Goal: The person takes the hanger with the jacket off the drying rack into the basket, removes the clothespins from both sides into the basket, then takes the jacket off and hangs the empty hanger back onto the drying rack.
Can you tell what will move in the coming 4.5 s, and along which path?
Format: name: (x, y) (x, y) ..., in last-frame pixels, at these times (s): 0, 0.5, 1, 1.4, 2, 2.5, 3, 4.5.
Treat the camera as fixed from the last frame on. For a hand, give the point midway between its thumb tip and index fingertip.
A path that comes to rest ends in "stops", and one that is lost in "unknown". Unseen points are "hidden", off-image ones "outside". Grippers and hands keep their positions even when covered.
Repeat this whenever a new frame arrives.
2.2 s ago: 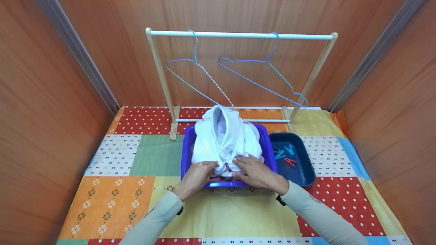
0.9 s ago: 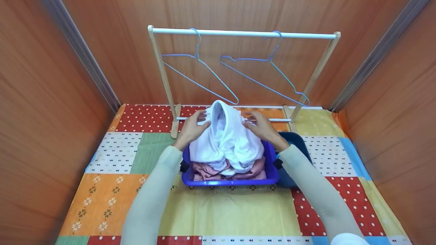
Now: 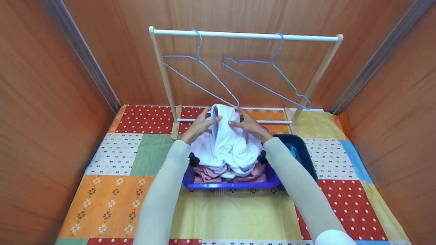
left hand: (214, 112) (218, 119) (234, 149) (234, 172) (234, 178) (229, 163) (214, 136) (216, 125)
right hand: (229, 116) (234, 115) (243, 139) (239, 160) (235, 168) (240, 157) (244, 131) (229, 121)

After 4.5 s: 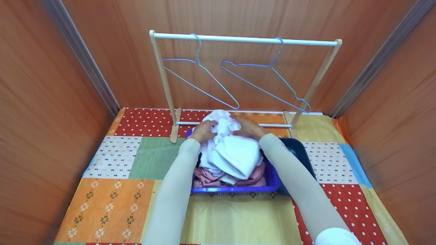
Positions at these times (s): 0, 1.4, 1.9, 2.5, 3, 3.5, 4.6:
left hand: (215, 128) (217, 126) (217, 143) (215, 168) (217, 175) (210, 146) (210, 124)
right hand: (228, 125) (236, 126) (236, 141) (233, 165) (228, 172) (236, 146) (228, 123)

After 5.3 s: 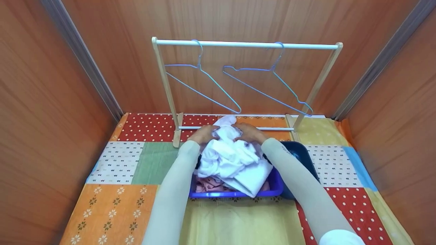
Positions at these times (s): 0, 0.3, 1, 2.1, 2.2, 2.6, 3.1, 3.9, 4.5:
left hand: (217, 134) (215, 132) (218, 121) (212, 164) (211, 169) (224, 182) (225, 185) (225, 183) (211, 149)
right hand: (229, 133) (231, 134) (236, 123) (247, 162) (245, 169) (237, 178) (235, 175) (234, 175) (242, 147)

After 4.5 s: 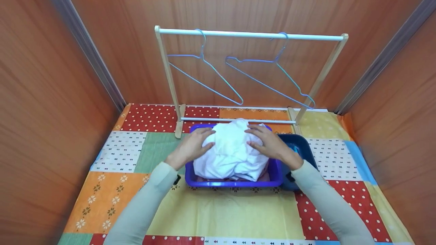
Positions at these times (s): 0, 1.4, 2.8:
left hand: (213, 139) (218, 125) (227, 163)
right hand: (243, 138) (236, 124) (232, 162)

